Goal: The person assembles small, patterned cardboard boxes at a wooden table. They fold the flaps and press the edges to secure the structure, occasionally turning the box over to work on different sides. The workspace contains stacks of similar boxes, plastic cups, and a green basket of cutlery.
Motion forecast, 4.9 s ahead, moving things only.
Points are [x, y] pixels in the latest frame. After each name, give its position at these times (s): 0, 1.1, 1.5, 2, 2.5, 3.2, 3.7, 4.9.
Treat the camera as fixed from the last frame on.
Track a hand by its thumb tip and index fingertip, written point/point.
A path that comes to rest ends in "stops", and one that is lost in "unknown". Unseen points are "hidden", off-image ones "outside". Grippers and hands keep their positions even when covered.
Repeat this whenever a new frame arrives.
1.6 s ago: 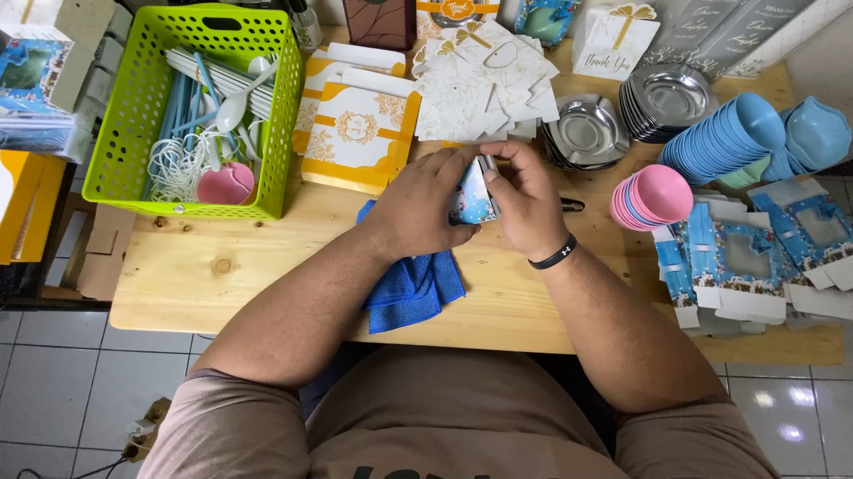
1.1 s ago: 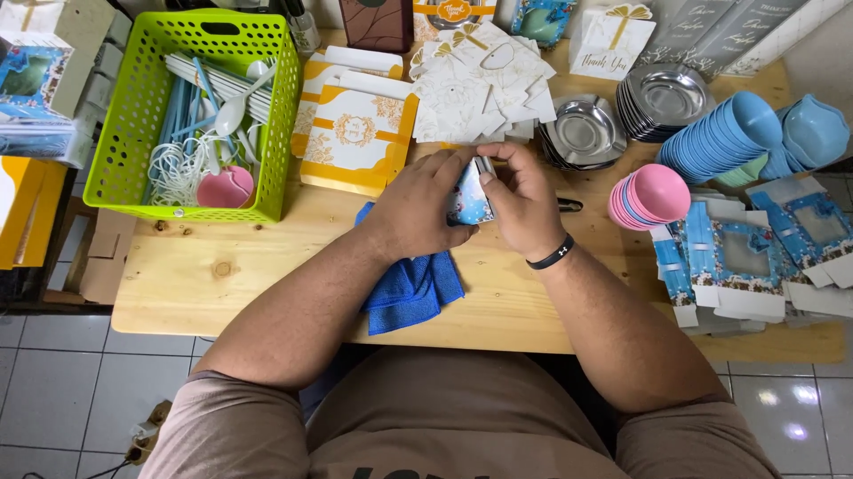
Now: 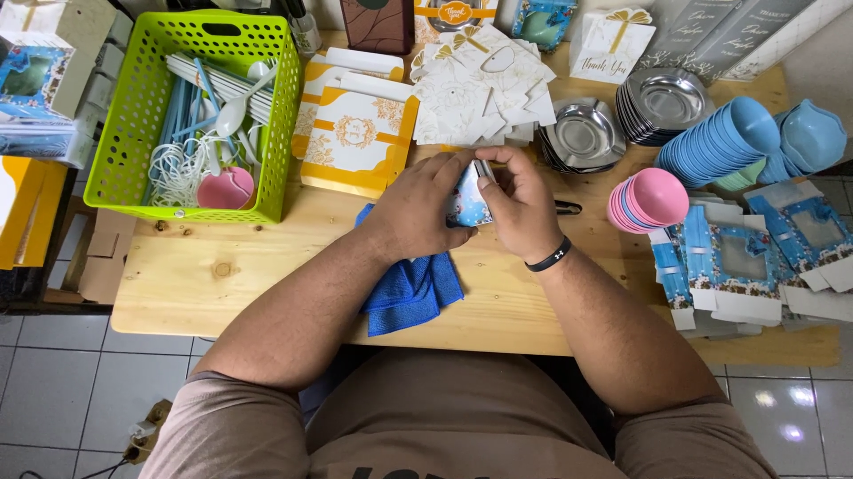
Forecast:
left hand: [469, 228]/[470, 152] [472, 220]/[468, 139] [476, 220]/[469, 136] [480, 204]/[457, 132] [482, 218]/[452, 128] [478, 215]/[462, 121] [475, 220]/[469, 128] [474, 227]/[478, 140]
right hand: [482, 180]/[475, 152] [479, 181]/[481, 132] [484, 171]/[481, 136] [494, 172]/[516, 152] [484, 181]/[491, 148] [472, 184]/[475, 152] [481, 177]/[476, 144] [482, 172]/[478, 143]

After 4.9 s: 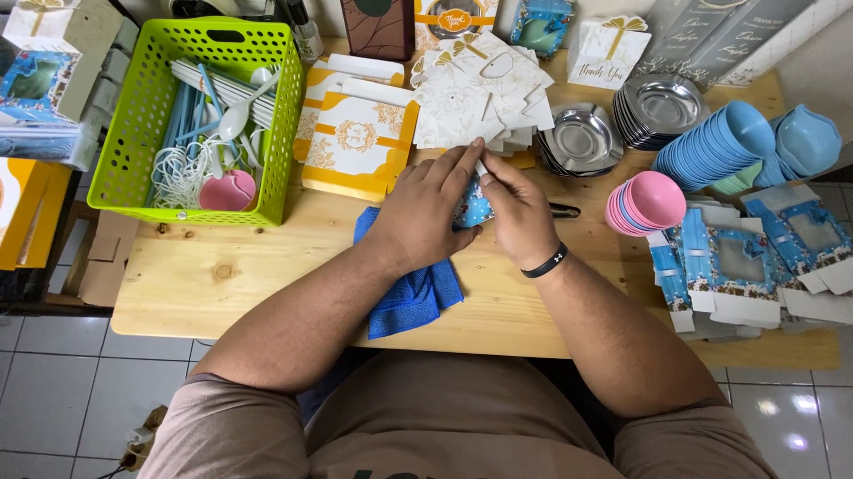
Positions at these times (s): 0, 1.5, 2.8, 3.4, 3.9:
left hand: [474, 230]/[477, 144] [472, 236]/[476, 147] [470, 242]/[469, 156] stops
right hand: [481, 176]/[477, 147] [467, 188]/[469, 156] [463, 197]/[465, 164] [464, 202]/[461, 170] [463, 200]/[465, 164]

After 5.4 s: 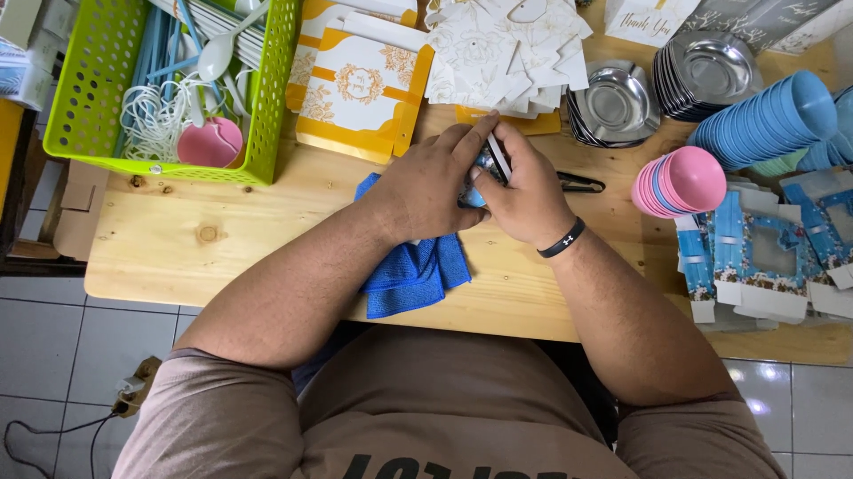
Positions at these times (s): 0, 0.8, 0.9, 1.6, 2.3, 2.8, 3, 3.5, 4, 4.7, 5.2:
left hand: [482, 216]/[489, 119] [480, 214]/[486, 119] [481, 212]/[486, 118] [479, 215]/[485, 119] [480, 218]/[489, 117] [480, 219]/[488, 116] [479, 220]/[488, 116] [479, 218]/[489, 117] [478, 218]/[488, 116] [481, 219]/[488, 111] [485, 207]/[485, 98]
right hand: [476, 170]/[482, 123] [474, 171]/[481, 128] [474, 172]/[481, 129] [471, 175]/[481, 130] [472, 178]/[480, 130] [470, 178]/[480, 129] [469, 177]/[478, 128] [470, 177]/[478, 133] [470, 175]/[476, 131] [479, 169]/[483, 121] [491, 154]/[500, 106]

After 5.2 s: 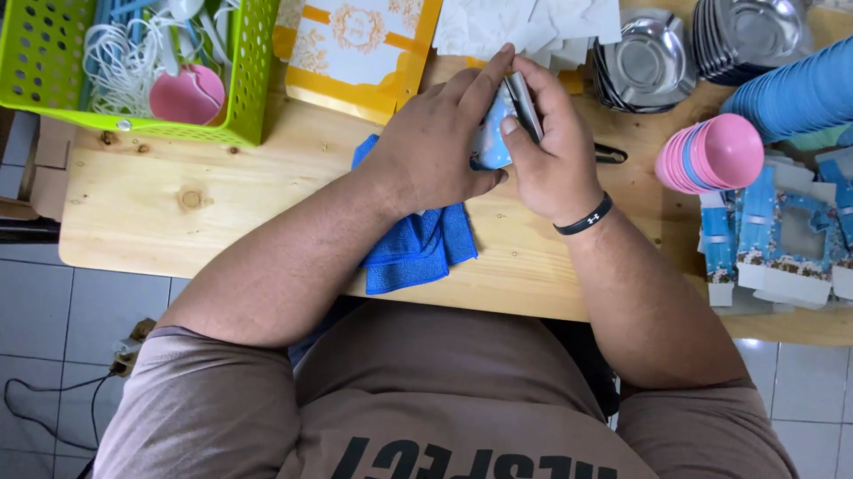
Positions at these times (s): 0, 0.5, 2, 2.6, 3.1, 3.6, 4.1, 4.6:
left hand: [496, 176]/[504, 49] [494, 174]/[502, 52] [490, 178]/[490, 63] stops
right hand: [507, 116]/[520, 59] [501, 121]/[518, 59] [489, 131]/[505, 64] [486, 135]/[506, 67] stops

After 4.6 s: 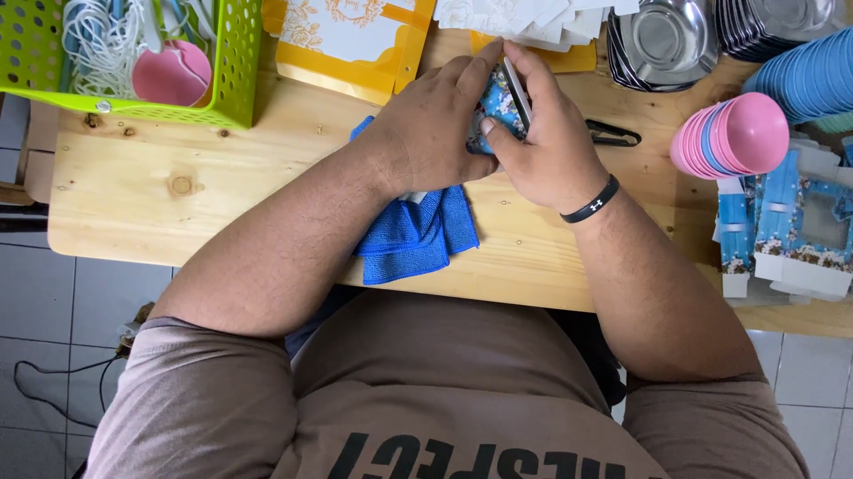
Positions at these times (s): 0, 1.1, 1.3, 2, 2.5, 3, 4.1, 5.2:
left hand: [492, 161]/[497, 41] [490, 162]/[496, 44] [489, 161]/[496, 45] [491, 163]/[496, 44] [489, 162]/[495, 46] [493, 164]/[500, 53] [490, 161]/[501, 59] [487, 157]/[497, 74]
right hand: [490, 121]/[510, 40] [486, 123]/[511, 44] [488, 125]/[511, 45] [487, 127]/[511, 45] [487, 128]/[511, 46] [486, 126]/[502, 53] stops

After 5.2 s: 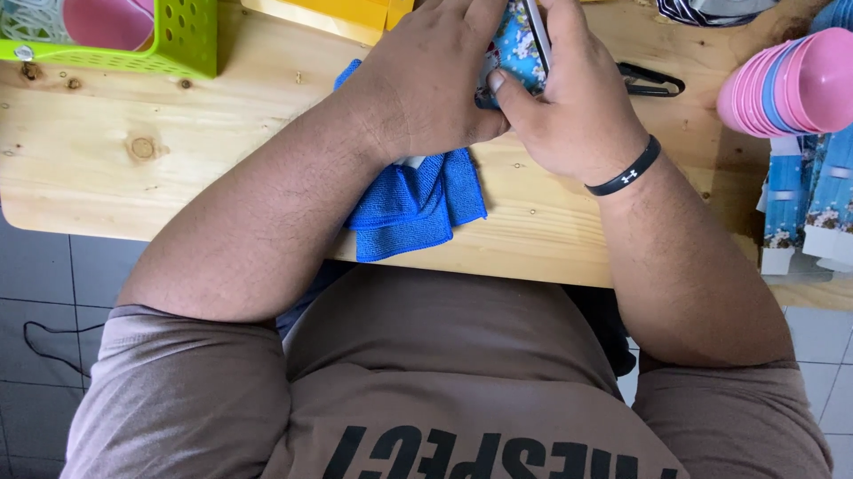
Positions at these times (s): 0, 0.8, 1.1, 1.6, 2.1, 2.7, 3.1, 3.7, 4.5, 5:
left hand: [498, 110]/[515, 0] [498, 113]/[512, 12] [499, 107]/[512, 10] [499, 111]/outside [498, 111]/outside stops

